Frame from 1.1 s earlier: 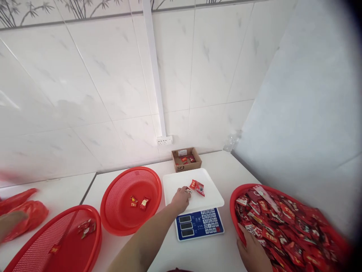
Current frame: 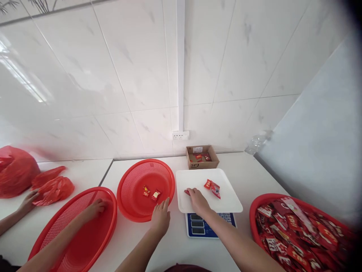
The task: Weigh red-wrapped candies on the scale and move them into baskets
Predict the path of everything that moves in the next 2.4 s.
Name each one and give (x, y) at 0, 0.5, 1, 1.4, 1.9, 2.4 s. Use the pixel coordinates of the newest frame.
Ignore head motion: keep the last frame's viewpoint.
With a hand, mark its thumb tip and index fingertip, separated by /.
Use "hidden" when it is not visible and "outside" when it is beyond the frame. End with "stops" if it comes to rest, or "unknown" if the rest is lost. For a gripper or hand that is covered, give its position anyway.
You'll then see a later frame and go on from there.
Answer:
dark red candy packet: (187, 192) (152, 181) stops
bright red candy packet: (214, 189) (211, 187) (160, 186) (140, 192) stops
small red wrapped candy: (208, 184) (207, 184) (182, 175) (184, 176) (187, 181) hidden
round red plastic basket: (146, 190) (147, 189) (149, 188) (149, 188) (149, 187) (147, 182)
left hand: (166, 212)/(169, 199) (164, 211)/(169, 200) (164, 212)/(169, 201) (163, 211)/(168, 200) (163, 212)/(168, 200) (165, 201)/(168, 193)
right hand: (189, 195)/(184, 190) (208, 189)/(206, 179) (183, 182)/(182, 171) (195, 190)/(193, 180) (189, 184)/(184, 183) (210, 197)/(207, 185)

